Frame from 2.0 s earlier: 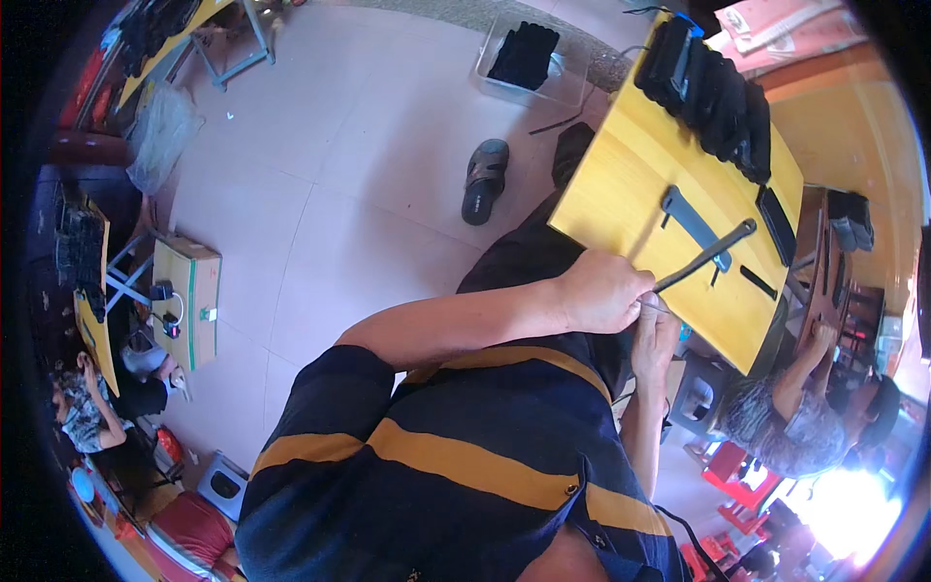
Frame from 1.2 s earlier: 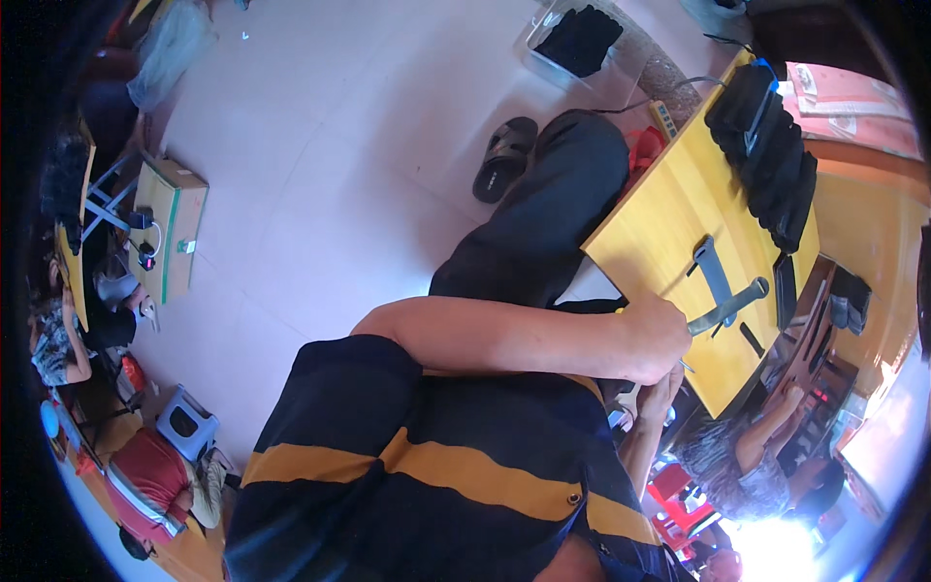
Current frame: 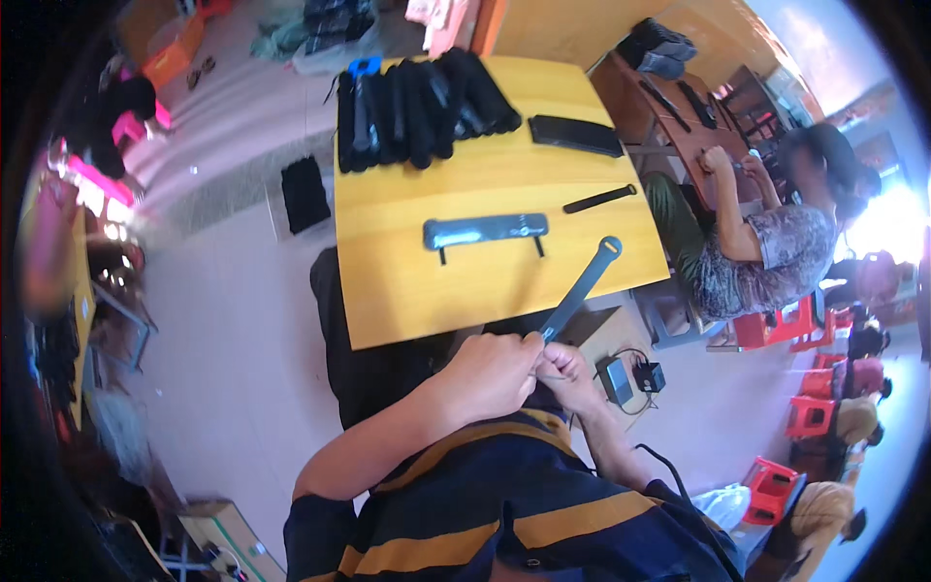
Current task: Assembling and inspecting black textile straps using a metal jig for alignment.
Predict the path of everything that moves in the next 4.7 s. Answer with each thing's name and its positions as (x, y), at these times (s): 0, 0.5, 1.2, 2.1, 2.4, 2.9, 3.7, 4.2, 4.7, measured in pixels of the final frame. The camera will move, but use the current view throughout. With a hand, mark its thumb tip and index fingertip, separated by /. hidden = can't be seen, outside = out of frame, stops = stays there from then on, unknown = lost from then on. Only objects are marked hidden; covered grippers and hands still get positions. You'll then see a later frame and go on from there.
stack of dark straps with a printed logo: (577, 292) (568, 295) (532, 294) (537, 297) (543, 294) (525, 273) (542, 271) (542, 279) (483, 343)
small yellow-handled screwdriver: hidden hidden hidden (487, 363) (489, 358) (491, 348) (505, 369) (501, 381) (471, 391)
left hand: (530, 375)/(521, 359) (517, 369)/(506, 362) (507, 361)/(495, 359) (496, 362)/(482, 364) (502, 363)/(490, 366) (510, 349)/(503, 360) (536, 374)/(507, 361) (516, 375)/(507, 381) (492, 415)/(458, 410)
right hand: (533, 360)/(523, 368) (527, 357)/(520, 363) (516, 361)/(511, 362) (505, 366)/(510, 368) (507, 365)/(508, 368) (516, 355)/(511, 360) (526, 340)/(500, 357) (536, 352)/(512, 375) (529, 408)/(531, 426)

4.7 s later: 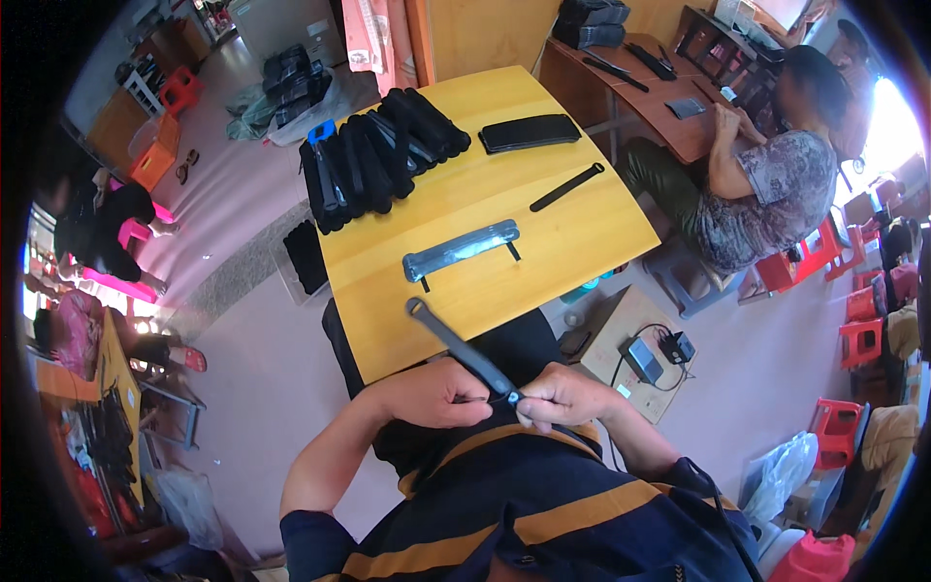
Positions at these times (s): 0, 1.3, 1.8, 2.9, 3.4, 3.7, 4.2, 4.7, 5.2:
stack of dark straps with a printed logo: (468, 355) (605, 336) (641, 317) (615, 290) (562, 304) (560, 311) (547, 308) (501, 303) (500, 307)
black strap with a slotted head: hidden (315, 297) (627, 205) (595, 212) stops
small yellow-handled screwdriver: (465, 400) (269, 316) (590, 209) (552, 238) (520, 321) (519, 330) (496, 348) (448, 332) (432, 326)
left hand: (489, 419)/(458, 420) (304, 326)/(282, 339) (604, 221)/(583, 229) (567, 253)/(549, 248) (554, 313)/(553, 328) (550, 318)/(555, 330) (516, 352)/(518, 323) (465, 329)/(466, 321) (436, 333)/(437, 323)
right hand: (522, 407)/(534, 424) (612, 370)/(605, 378) (618, 359)/(600, 364) (591, 336)/(579, 336) (547, 352)/(531, 346) (542, 351)/(529, 354) (535, 322)/(530, 332) (498, 310)/(498, 294) (478, 319)/(474, 311)

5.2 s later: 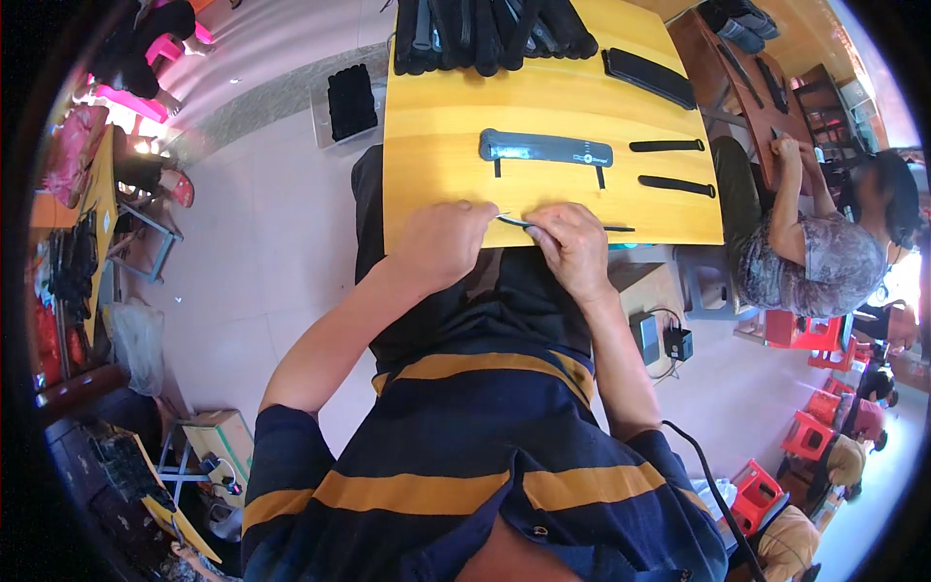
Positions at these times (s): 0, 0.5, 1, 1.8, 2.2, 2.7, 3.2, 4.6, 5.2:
left hand: (486, 226)/(490, 216) (495, 239)/(503, 226) (495, 233)/(506, 223) (490, 227)/(494, 225) (484, 225)/(484, 226) (478, 218)/(480, 217) (475, 216)/(479, 218) (471, 209)/(475, 214) (480, 221)/(501, 217)
right hand: (534, 229)/(535, 219) (529, 228)/(531, 218) (526, 228)/(529, 219) (524, 228)/(528, 219) (526, 224)/(527, 216) (524, 222)/(526, 216) (516, 228)/(519, 220) (507, 226)/(512, 224) (513, 227)/(519, 216)

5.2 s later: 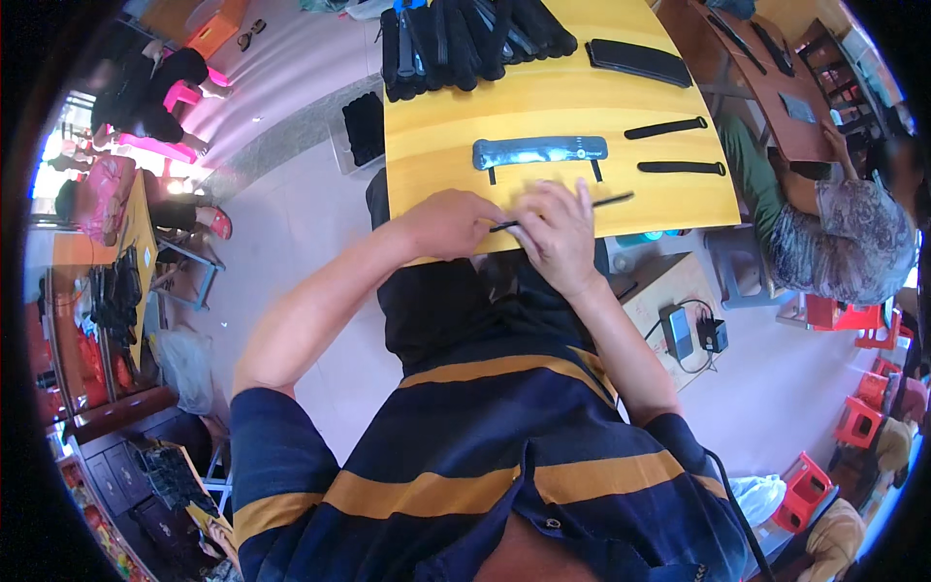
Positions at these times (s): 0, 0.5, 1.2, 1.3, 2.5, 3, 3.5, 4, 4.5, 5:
stack of dark straps with a printed logo: (561, 212) (588, 159) (593, 167) (595, 168) (602, 180) (600, 191) (603, 200) (605, 206) (611, 203) (622, 216)
left hand: (483, 228)/(505, 222) (526, 234)/(540, 214) (528, 237)/(547, 225) (528, 236)/(547, 224) (532, 230)/(542, 205) (530, 237)/(549, 209) (528, 242)/(547, 214) (519, 244)/(538, 223) (516, 242)/(538, 220) (528, 237)/(544, 213)
right hand: (514, 230)/(518, 219) (551, 217)/(555, 217) (555, 224)/(550, 227) (556, 223)/(550, 227) (555, 211)/(545, 219) (551, 219)/(544, 218) (547, 224)/(541, 223) (539, 228)/(535, 223) (537, 224)/(543, 212) (548, 226)/(554, 209)

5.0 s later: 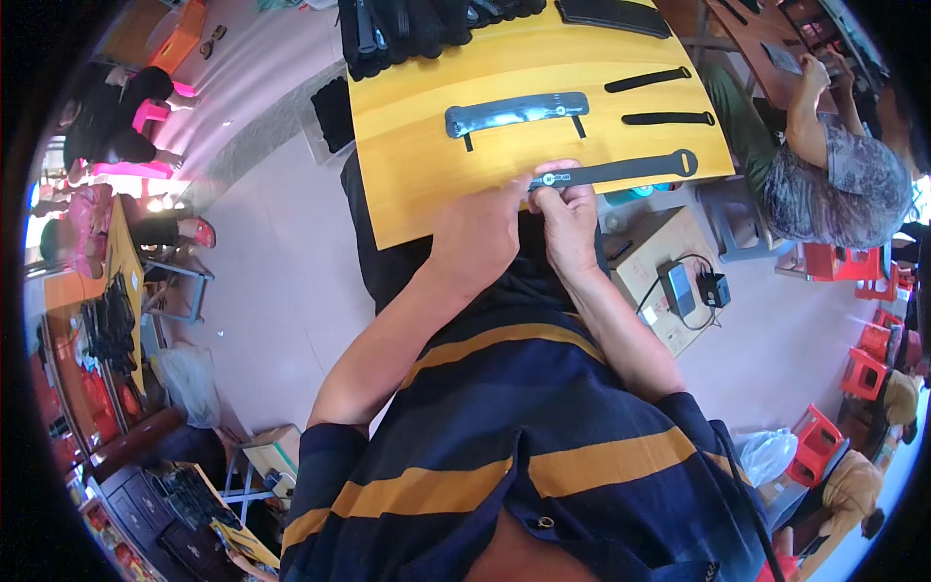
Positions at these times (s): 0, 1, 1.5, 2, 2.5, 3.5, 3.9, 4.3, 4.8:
stack of dark straps with a printed logo: (611, 172) (595, 153) (595, 159) (598, 158) (592, 165) (600, 166) (590, 143) (583, 149) (582, 155)
left hand: (512, 202)/(527, 176) (508, 199)/(518, 180) (512, 198)/(516, 174) (516, 196)/(522, 168) (504, 198)/(514, 197) (510, 201)/(533, 186) (512, 197)/(525, 178) (504, 201)/(525, 182) (509, 215)/(528, 198)

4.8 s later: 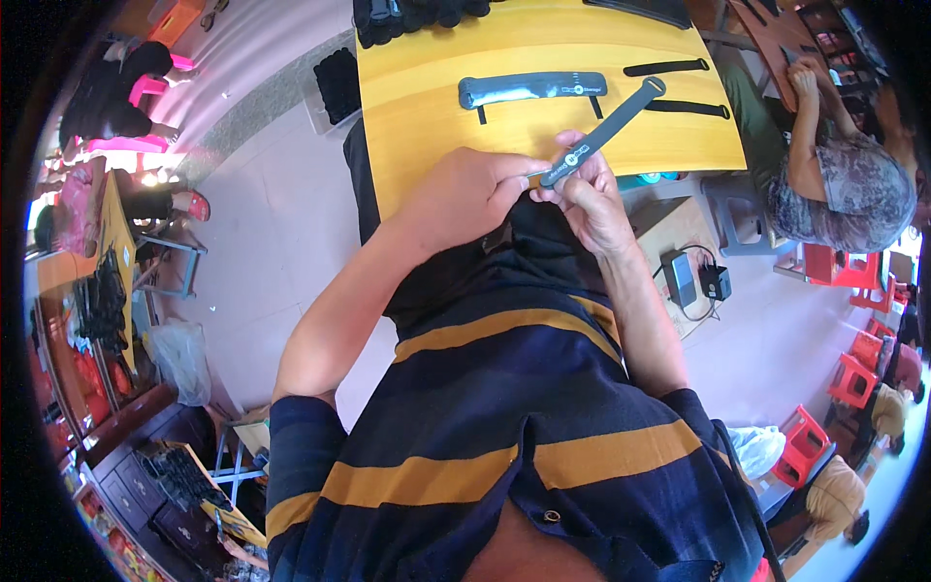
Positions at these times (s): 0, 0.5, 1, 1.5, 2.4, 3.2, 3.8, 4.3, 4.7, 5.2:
stack of dark straps with a printed logo: (602, 134) (598, 122) (525, 114) (513, 289) (641, 167) (691, 152) (669, 141) (650, 140) (623, 142) (592, 149)
black strap with a slotted head: hidden hidden hidden hidden (360, 70) (477, 47) (444, 59) (433, 49) stops
small yellow-handled screwdriver: hidden hidden hidden (461, 302) (280, 133) (396, 86) (363, 100) (358, 87) (361, 67) (536, 169)
left hand: (523, 189)/(543, 173) (539, 215)/(521, 207) (539, 216)/(532, 227) (456, 316)/(420, 300) (305, 128)/(280, 141) (427, 79)/(407, 91) (390, 97)/(375, 105) (371, 88)/(359, 98) (387, 80)/(368, 88) (561, 184)/(554, 196)
right hand: (556, 181)/(559, 138) (549, 208)/(544, 151) (551, 186)/(526, 215) (563, 312)/(593, 302) (674, 225)/(659, 238) (701, 210)/(684, 220) (687, 207)/(662, 205) (670, 209)/(650, 209) (644, 206)/(629, 214) (549, 214)/(549, 215)

